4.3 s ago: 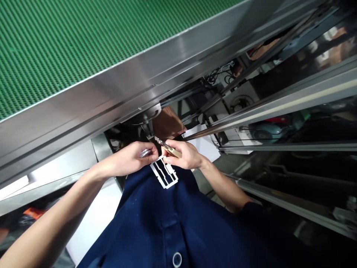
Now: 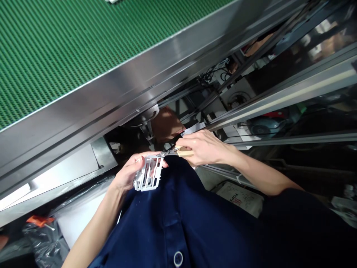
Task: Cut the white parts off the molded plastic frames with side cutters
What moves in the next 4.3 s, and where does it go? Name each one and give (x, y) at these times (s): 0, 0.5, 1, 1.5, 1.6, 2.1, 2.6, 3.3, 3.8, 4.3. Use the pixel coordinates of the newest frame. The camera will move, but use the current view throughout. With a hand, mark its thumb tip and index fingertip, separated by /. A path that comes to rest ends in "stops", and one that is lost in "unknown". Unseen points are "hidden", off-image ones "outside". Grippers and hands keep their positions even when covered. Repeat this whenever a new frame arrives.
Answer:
side cutters with cream handles: (178, 152) (166, 142) (183, 132) (173, 146) (172, 148) (170, 148) (172, 146) (172, 145) (178, 139) (177, 141)
white plastic frame: (151, 172) (150, 164) (148, 155) (149, 154) (148, 154) (149, 154) (149, 152) (149, 152) (164, 144) (165, 146)
stack of white plastic frames: (141, 177) (141, 173) (140, 168) (141, 167) (141, 167) (141, 166) (141, 166) (141, 165) (146, 159) (143, 158)
left hand: (145, 159)/(163, 155) (141, 147)/(159, 145) (136, 139)/(152, 137) (136, 139)/(150, 136) (135, 139)/(150, 136) (136, 140)/(150, 135) (135, 139)/(149, 134) (136, 139)/(148, 135) (142, 132)/(151, 130) (133, 135)/(150, 135)
right hand: (186, 153)/(185, 151) (160, 151)/(163, 145) (177, 138)/(179, 135) (164, 156)/(167, 156) (163, 159)/(165, 158) (160, 162)/(165, 159) (163, 157)/(165, 158) (163, 158)/(164, 158) (172, 146)/(165, 152) (174, 146)/(170, 153)

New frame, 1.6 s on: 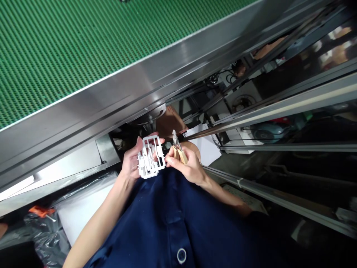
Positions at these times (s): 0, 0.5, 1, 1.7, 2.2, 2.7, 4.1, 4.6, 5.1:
side cutters with cream handles: (178, 148) (176, 148) (178, 146) (178, 145) (184, 139) (183, 141) (198, 142) (195, 148) (227, 125)
white plastic frame: (154, 153) (155, 153) (155, 151) (154, 151) (169, 144) (171, 146) hidden hidden hidden
stack of white plastic frames: (146, 165) (146, 165) (146, 164) (146, 164) (151, 158) (148, 157) (118, 167) outside (110, 95)
white plastic frame: hidden hidden hidden hidden outside outside outside outside (148, 86)
left hand: (142, 137)/(156, 135) (142, 138)/(156, 134) (142, 137)/(155, 133) (142, 137)/(154, 134) (149, 131)/(157, 129) (139, 133)/(156, 134) (143, 155)/(140, 155) outside unknown
right hand: (168, 159)/(170, 158) (166, 162)/(170, 159) (169, 157)/(170, 157) (168, 158)/(169, 157) (178, 146)/(170, 152) (179, 146)/(175, 153) (184, 145)/(186, 144) (188, 147)/(188, 146) (207, 131)/(208, 131)

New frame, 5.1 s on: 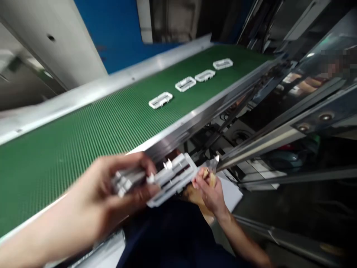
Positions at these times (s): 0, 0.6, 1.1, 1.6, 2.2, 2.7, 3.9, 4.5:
side cutters with cream handles: (212, 171) (190, 174) (183, 178) (187, 179) (187, 181) (188, 185) (184, 211) (186, 208)
stack of white plastic frames: (130, 163) (150, 225) (150, 227) (143, 232) (149, 223) (149, 217) (150, 223) (153, 221)
white plastic frame: (153, 147) (174, 208) (173, 208) (175, 198) (174, 197) (174, 198) (169, 224) (172, 224)
right hand: (198, 178)/(199, 177) (183, 184)/(185, 182) (177, 193)/(180, 190) (179, 190)/(183, 186) (179, 190)/(184, 188) (179, 193)/(184, 190) (187, 213)/(184, 210) (192, 209)/(187, 202)

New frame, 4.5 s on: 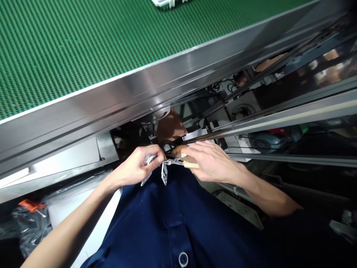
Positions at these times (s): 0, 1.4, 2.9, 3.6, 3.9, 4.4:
side cutters with cream handles: (183, 162) (173, 152) (180, 154) (181, 157) (178, 150) (172, 155)
stack of white plastic frames: (148, 168) (151, 165) (141, 176) (142, 178) (141, 180) (144, 182)
white plastic frame: (165, 173) (165, 170) (152, 167) (156, 171) (155, 171) (159, 171)
left hand: (165, 158)/(163, 164) (167, 152)/(164, 157) (150, 155)/(164, 153) (150, 160)/(166, 156) (152, 159)/(168, 155) (162, 158)/(172, 168)
right hand: (190, 164)/(185, 157) (167, 164)/(169, 158) (183, 155)/(182, 152) (185, 158)/(185, 156) (181, 155)/(183, 155) (172, 159)/(172, 157)

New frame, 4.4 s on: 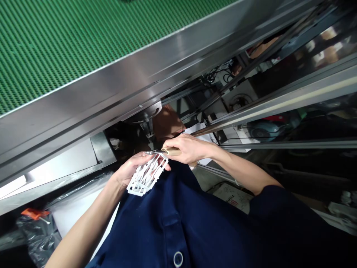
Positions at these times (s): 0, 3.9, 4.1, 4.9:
side cutters with cream handles: (167, 152) hidden hidden (72, 149)
stack of white plastic frames: (139, 182) outside (22, 165) (19, 160)
left hand: (156, 156)/(168, 165) outside outside (99, 265)/(93, 267)
right hand: (167, 156)/(168, 154) (30, 186)/(42, 175) unknown

